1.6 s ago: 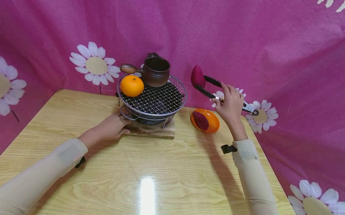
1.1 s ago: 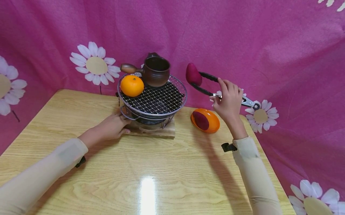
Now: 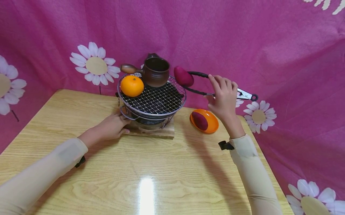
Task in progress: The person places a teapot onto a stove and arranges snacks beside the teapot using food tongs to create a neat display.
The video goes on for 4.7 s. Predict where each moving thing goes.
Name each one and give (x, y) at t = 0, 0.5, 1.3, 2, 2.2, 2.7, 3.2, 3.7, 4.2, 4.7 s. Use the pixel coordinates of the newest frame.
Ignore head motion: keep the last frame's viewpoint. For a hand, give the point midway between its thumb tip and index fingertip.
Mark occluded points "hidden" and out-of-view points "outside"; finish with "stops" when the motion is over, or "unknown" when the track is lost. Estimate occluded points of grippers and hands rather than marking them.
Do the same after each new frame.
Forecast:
black and silver food tongs: (215, 87) (212, 86) (209, 85) (202, 84) (201, 84) (197, 85) stops
purple sweet potato: (183, 76) (178, 78) (173, 83) (164, 84) (162, 84) (159, 88) stops
right hand: (208, 85) (204, 84) (200, 84) (191, 84) (190, 84) (187, 85) stops

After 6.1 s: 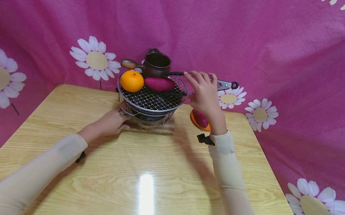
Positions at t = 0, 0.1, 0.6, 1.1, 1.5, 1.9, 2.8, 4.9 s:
black and silver food tongs: (198, 85) (198, 85) (198, 86) (211, 84) (221, 87) (227, 95) (226, 107) (227, 111)
purple sweet potato: (201, 119) (201, 119) (201, 119) (201, 119) (201, 119) (201, 119) (201, 119) (205, 111)
right hand: (187, 85) (187, 85) (189, 86) (203, 82) (214, 84) (219, 93) (214, 105) (220, 110)

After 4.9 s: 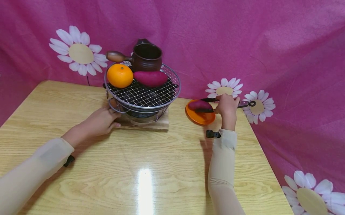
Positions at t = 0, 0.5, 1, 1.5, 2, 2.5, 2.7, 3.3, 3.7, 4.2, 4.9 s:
black and silver food tongs: (224, 105) (226, 97) (226, 88) (225, 83) (225, 79) (225, 76) (224, 76) (218, 76) (214, 77) (211, 77) (209, 75)
purple sweet potato: (200, 106) (200, 92) (200, 79) (199, 71) (202, 64) (202, 60) (200, 59) (190, 62) (185, 64) (181, 66) (177, 63)
right hand: (216, 104) (217, 95) (218, 85) (220, 80) (222, 77) (223, 73) (222, 73) (215, 74) (211, 75) (208, 76) (208, 73)

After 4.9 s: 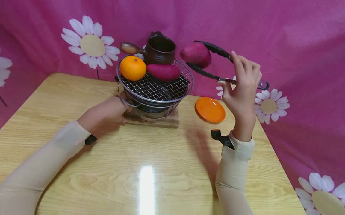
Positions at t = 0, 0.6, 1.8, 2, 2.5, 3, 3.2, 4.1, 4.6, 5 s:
black and silver food tongs: (227, 69) (226, 70) (211, 73) (209, 74) (210, 77) (206, 79) (204, 80) (201, 82) stops
purple sweet potato: (196, 55) (195, 57) (174, 66) (170, 68) (168, 72) (166, 76) (166, 78) (163, 82) stops
right hand: (226, 67) (224, 69) (206, 73) (203, 74) (204, 76) (201, 78) (198, 79) (192, 82) stops

